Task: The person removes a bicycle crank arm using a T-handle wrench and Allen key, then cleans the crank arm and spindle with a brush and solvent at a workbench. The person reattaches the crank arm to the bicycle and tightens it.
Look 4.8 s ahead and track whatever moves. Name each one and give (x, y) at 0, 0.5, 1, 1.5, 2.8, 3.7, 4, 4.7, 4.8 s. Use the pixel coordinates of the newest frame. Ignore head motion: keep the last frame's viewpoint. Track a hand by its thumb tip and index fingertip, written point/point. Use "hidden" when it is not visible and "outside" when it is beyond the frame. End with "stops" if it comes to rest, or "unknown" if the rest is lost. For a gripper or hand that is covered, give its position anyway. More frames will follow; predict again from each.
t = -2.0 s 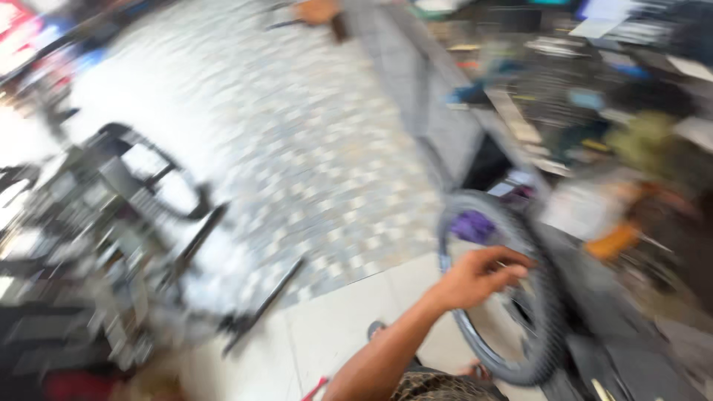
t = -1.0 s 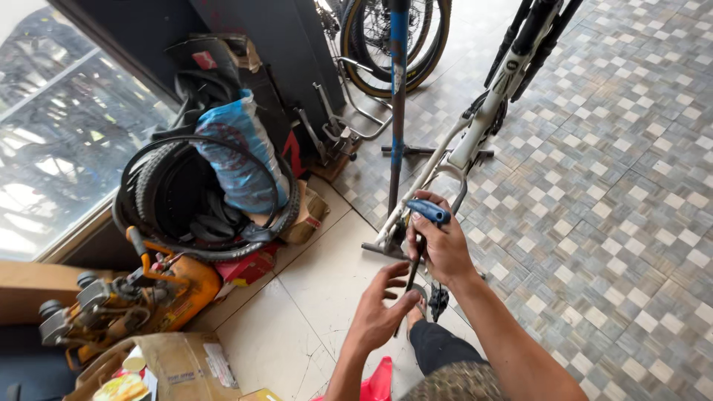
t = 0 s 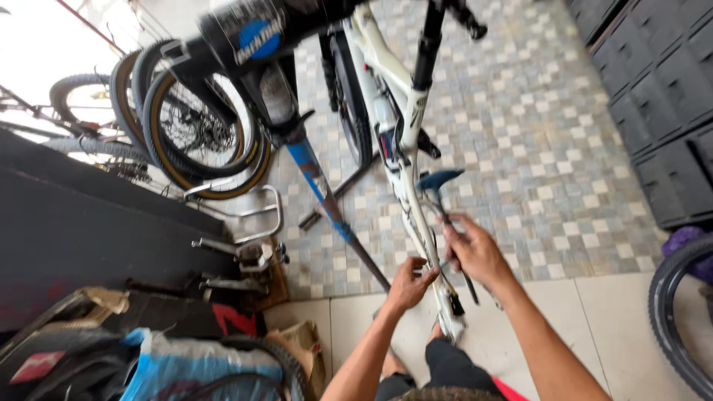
blue T-handle hex wrench: (444, 212) (394, 207) (392, 195) (393, 199) (398, 203) (389, 203) (386, 200) (391, 196) (391, 195)
left hand: (437, 267)/(427, 259) (381, 185)/(391, 188) (381, 176)/(387, 177) (384, 177)/(389, 176) (451, 278)/(451, 266) (383, 184)/(383, 184) (382, 181)/(382, 184) (436, 252)/(443, 252) (439, 255)/(446, 255)
right hand: (445, 230)/(437, 223) (400, 230)/(402, 223) (403, 229)/(405, 225) (401, 231)/(406, 225) (426, 228)/(425, 234) (402, 242)/(405, 237) (391, 243)/(402, 231) (395, 235)/(405, 225) (392, 239)/(406, 228)

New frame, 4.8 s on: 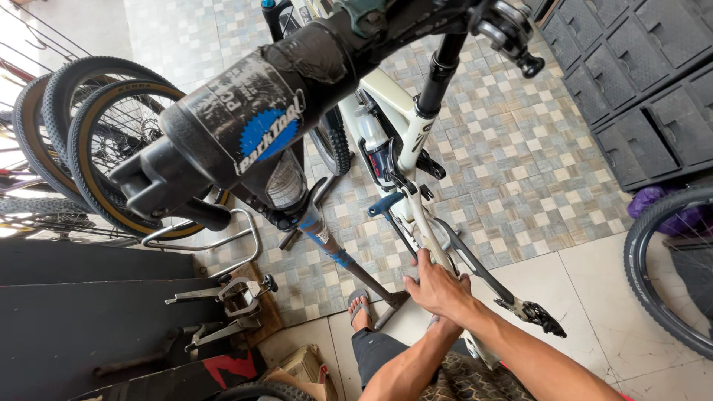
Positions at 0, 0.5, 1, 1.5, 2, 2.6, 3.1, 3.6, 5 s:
blue T-handle hex wrench: (397, 226) (405, 236) (378, 200) (371, 193) (397, 233) (376, 209) (372, 201) (368, 197) (380, 200)
white bicycle frame with rear swingarm: (409, 192) (419, 199) (410, 211) (411, 204) (406, 191) (403, 186) stops
left hand: (455, 279)/(460, 275) (452, 317)/(449, 311) (465, 268)/(436, 256) (377, 182)/(363, 174) (395, 235)/(406, 258) (355, 207)/(386, 218) (350, 187)/(374, 195) (353, 188)/(374, 195) (362, 198)/(383, 212)
right hand: (408, 277)/(419, 259) (432, 297)/(441, 271) (406, 195)/(407, 194) (388, 171)/(381, 142) (434, 256)/(443, 231) (430, 268)/(438, 258) stops

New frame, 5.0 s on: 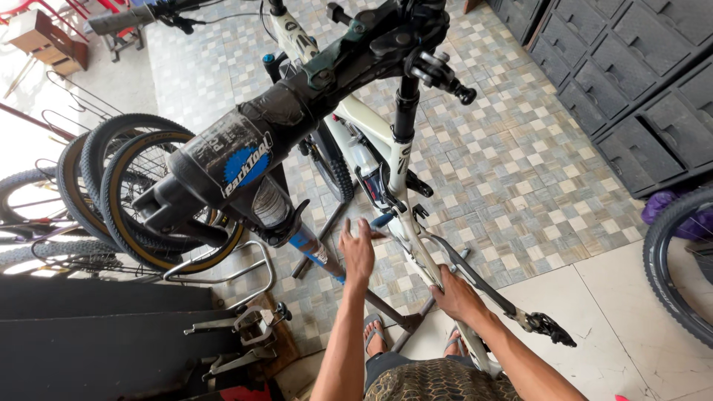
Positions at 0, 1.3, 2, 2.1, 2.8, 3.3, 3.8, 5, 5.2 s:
blue T-handle hex wrench: (378, 223) (387, 241) (371, 221) (374, 225) (378, 224) (388, 238) (389, 219) (386, 246) (389, 253)
left hand: (359, 222)/(382, 234) (370, 226)/(369, 232) (371, 223)/(368, 228) (379, 227)/(364, 221) (368, 217)/(363, 229) (398, 218)/(388, 210) (401, 218)/(390, 215) (391, 215)/(394, 218) (396, 222)/(399, 224)
right hand: (433, 288)/(444, 276) (434, 287)/(445, 274) (434, 288)/(446, 275) (434, 288)/(445, 273) (433, 288)/(444, 274) (434, 289)/(445, 276) (414, 248)/(422, 237) (423, 266)/(430, 257) (423, 270)/(428, 261)

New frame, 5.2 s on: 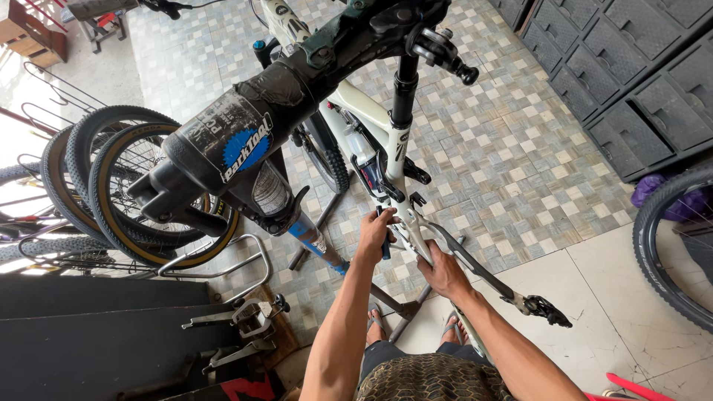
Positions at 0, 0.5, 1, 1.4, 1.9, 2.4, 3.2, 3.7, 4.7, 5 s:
blue T-handle hex wrench: (385, 242) (404, 273) (401, 275) (388, 290) (396, 302) (389, 310) (375, 307) (380, 287) hidden hidden
white bicycle frame with rear swingarm: (397, 195) (404, 208) (409, 211) (409, 214) (408, 217) (400, 221) (399, 222) (401, 205) stops
small black pivot bolt: (380, 209) (398, 241) (397, 241) (379, 260) (394, 271) (385, 277) (370, 275) (373, 255) (382, 208) (380, 210)
left hand: (391, 211)/(395, 213) (416, 237)/(416, 247) (410, 235)/(413, 244) (390, 253)/(397, 258) (407, 265)/(406, 269) (398, 273)/(399, 276) (383, 270)/(385, 272) (385, 249)/(389, 251) (397, 205)/(393, 207) (390, 207)/(391, 205)
right hand: (420, 258)/(425, 249) (422, 276)/(421, 255) (503, 338)/(505, 334) (491, 375)/(495, 352) (519, 389)/(511, 359) (515, 366)/(500, 347) (448, 288)/(442, 262) (424, 227)/(428, 209) (407, 198)/(401, 192) (411, 197)/(401, 192)

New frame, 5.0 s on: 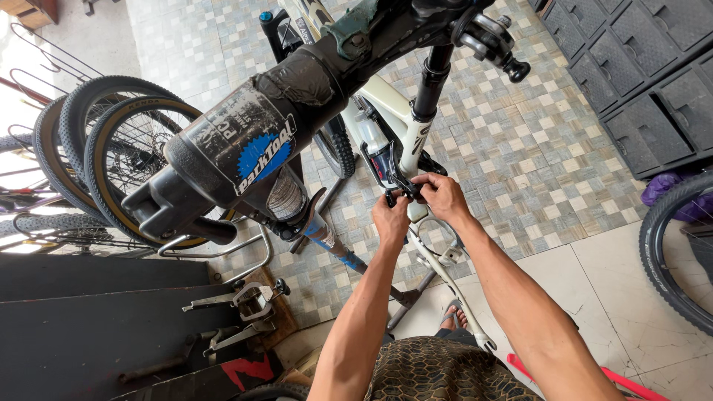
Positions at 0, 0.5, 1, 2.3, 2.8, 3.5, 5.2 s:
small black pivot bolt: (391, 198) (390, 211) (457, 252) outside outside outside hidden
left hand: (403, 196)/(403, 194) (401, 210)/(406, 206) (468, 257)/(470, 246) outside outside outside outside
right hand: (424, 186)/(414, 181) (444, 196)/(432, 197) (499, 229)/(475, 230) outside outside outside unknown

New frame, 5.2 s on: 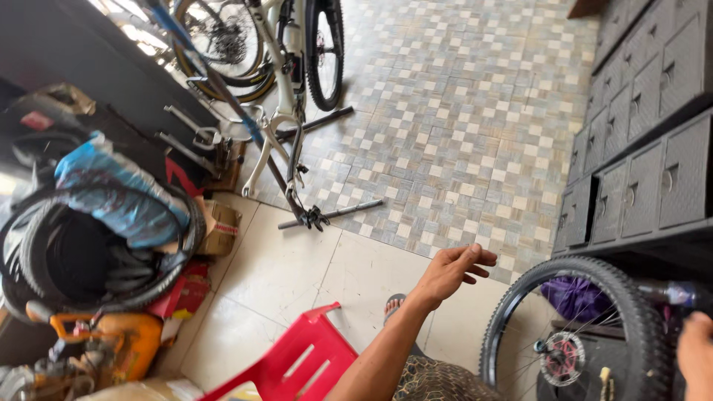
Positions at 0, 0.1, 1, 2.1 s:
left hand: (475, 246)/(492, 258) (473, 251)/(485, 259) outside outside

